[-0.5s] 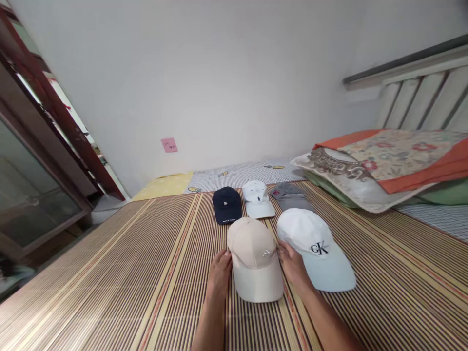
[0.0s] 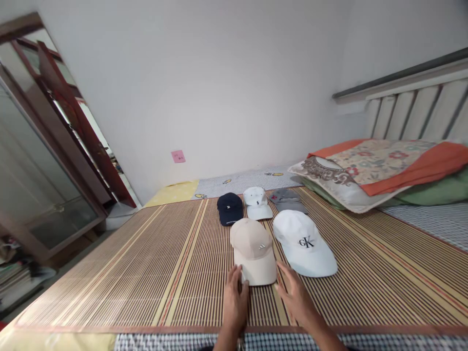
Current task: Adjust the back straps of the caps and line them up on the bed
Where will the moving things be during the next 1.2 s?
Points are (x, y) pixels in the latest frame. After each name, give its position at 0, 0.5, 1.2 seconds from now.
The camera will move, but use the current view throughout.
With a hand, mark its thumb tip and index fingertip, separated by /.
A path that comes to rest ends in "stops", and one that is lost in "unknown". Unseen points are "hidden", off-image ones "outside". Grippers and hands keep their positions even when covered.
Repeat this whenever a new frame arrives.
right hand: (279, 280)/(275, 263) (275, 284)/(266, 268) (276, 282)/(264, 268)

